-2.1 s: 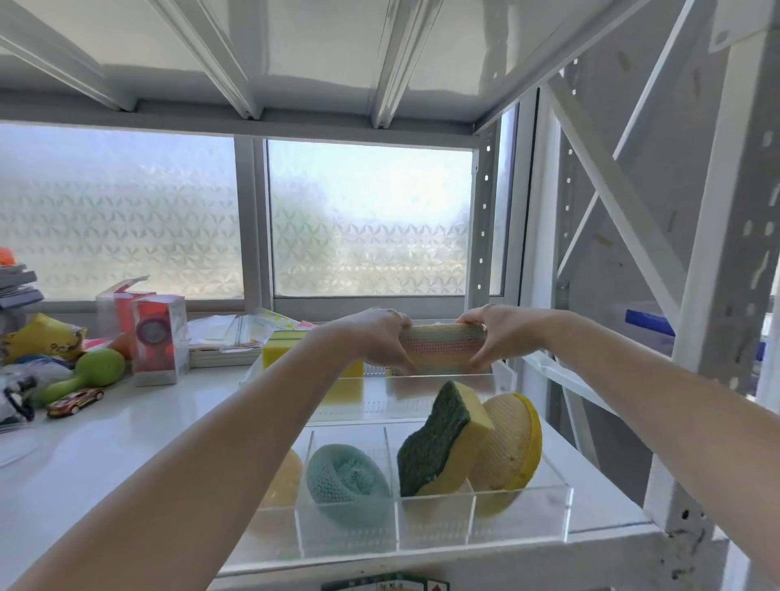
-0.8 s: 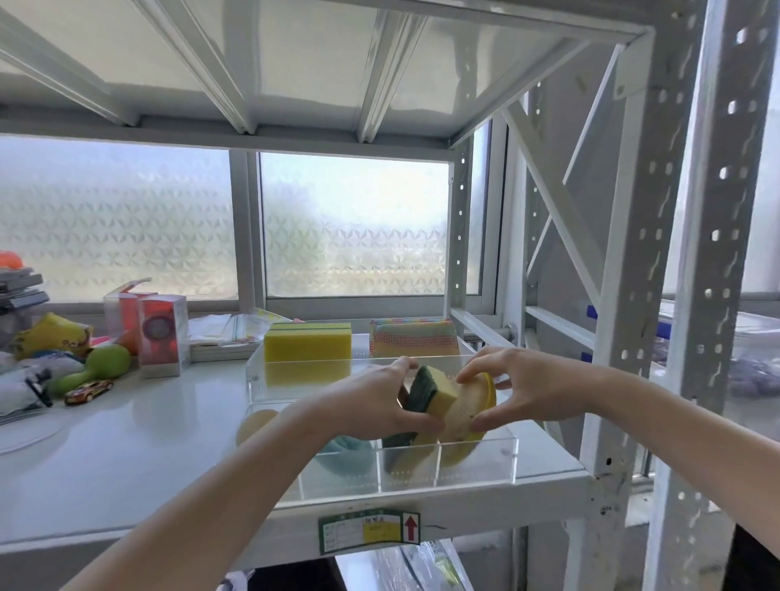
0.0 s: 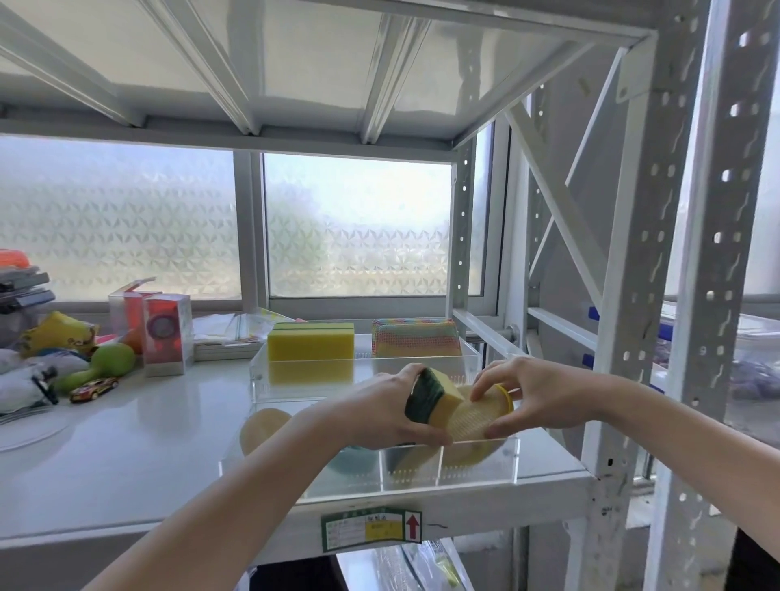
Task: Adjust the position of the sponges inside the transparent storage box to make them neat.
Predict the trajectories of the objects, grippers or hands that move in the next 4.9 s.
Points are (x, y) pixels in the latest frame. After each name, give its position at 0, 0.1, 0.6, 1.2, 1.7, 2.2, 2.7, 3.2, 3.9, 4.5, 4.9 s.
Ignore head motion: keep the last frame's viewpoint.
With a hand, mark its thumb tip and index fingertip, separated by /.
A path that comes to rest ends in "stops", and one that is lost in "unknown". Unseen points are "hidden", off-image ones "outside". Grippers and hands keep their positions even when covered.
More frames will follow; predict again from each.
green and yellow wavy sponge: (427, 409) (426, 409) (419, 431) (419, 431) (419, 431) (419, 431) (419, 431) (419, 431) (419, 431) (419, 431) (426, 415)
teal round scrubber: (353, 459) (353, 459) (353, 459) (341, 441) (362, 430) (349, 441) (345, 442) (346, 442) (345, 441) (348, 447) (348, 447)
beige round scrubber: (264, 434) (264, 434) (264, 434) (265, 444) (282, 434) (283, 440) (273, 442) (277, 442) stops
left hand: (456, 442)/(436, 364) (457, 444)/(435, 364) (349, 409)/(343, 348) (285, 426)/(295, 379) (318, 417)/(326, 375) (308, 426)/(328, 406) (306, 443)/(326, 405) (308, 445)/(320, 406) (312, 445)/(328, 408) (357, 416)/(367, 372) (461, 426)/(465, 361)
right hand: (478, 436)/(462, 404) (478, 434)/(461, 401) (370, 389)/(362, 340) (308, 451)/(305, 406) (350, 434)/(338, 404) (341, 446)/(338, 418) (346, 444)/(328, 407) (348, 446)/(330, 417) (339, 452)/(323, 425) (372, 399)/(357, 366) (488, 405)/(471, 364)

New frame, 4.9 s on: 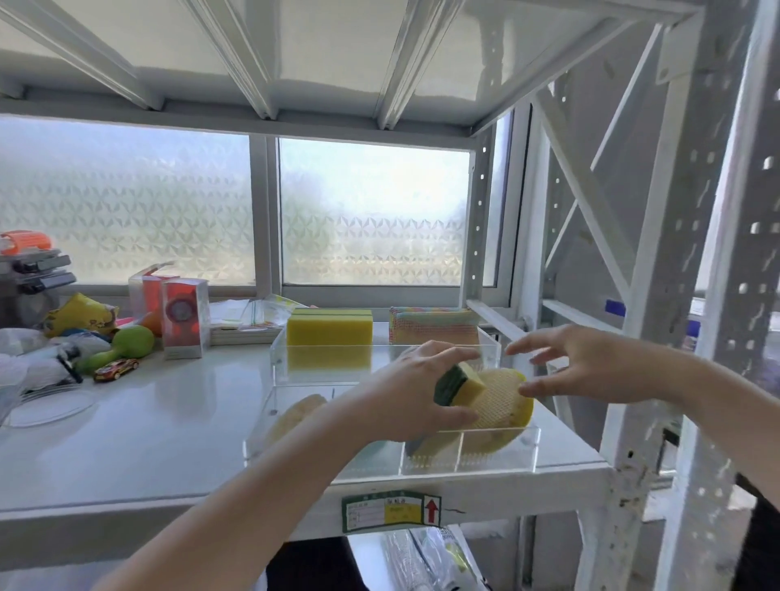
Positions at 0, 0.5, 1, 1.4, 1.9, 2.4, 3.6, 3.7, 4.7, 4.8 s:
left hand: (483, 414)/(487, 349) (476, 385)/(479, 337) (314, 328)/(303, 288) (301, 327)/(303, 302) (301, 324)/(304, 301) (303, 327)/(310, 303) (424, 317)/(425, 307) (422, 319)/(424, 305) (413, 329)/(426, 301) (412, 328)/(426, 300)
right hand: (511, 393)/(492, 353) (501, 386)/(487, 354) (354, 329)/(363, 294) (347, 334)/(353, 305) (344, 321)/(352, 325) (353, 322)/(352, 295) (443, 334)/(440, 309) stops

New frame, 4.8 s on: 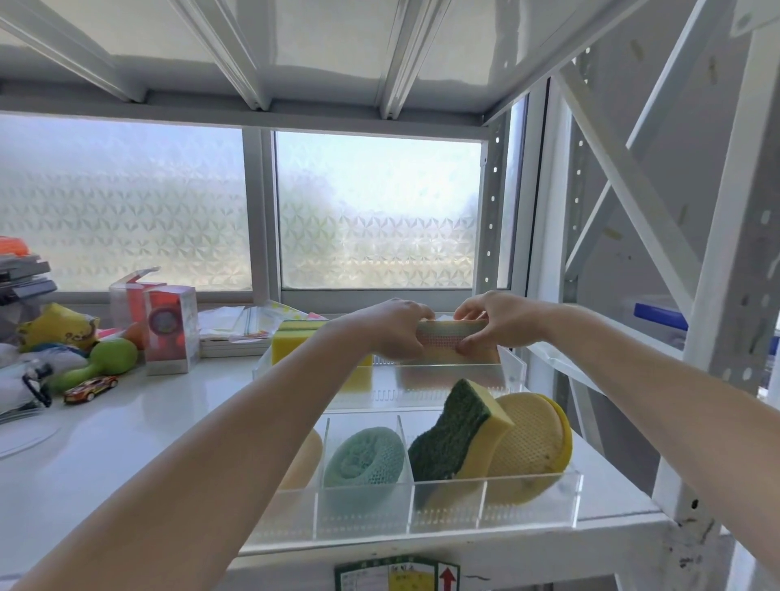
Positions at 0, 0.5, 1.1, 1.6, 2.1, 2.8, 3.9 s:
left hand: (420, 342)/(435, 309) (378, 317)/(388, 270) (303, 352)/(310, 305) (326, 342)/(332, 281) (318, 360)/(324, 305) (318, 360)/(322, 305) (490, 465)/(471, 374)
right hand: (453, 348)/(450, 319) (408, 324)/(406, 289) (350, 349)/(348, 311) (414, 344)/(411, 301) (430, 357)/(420, 317) (431, 362)/(418, 313) (523, 466)/(492, 401)

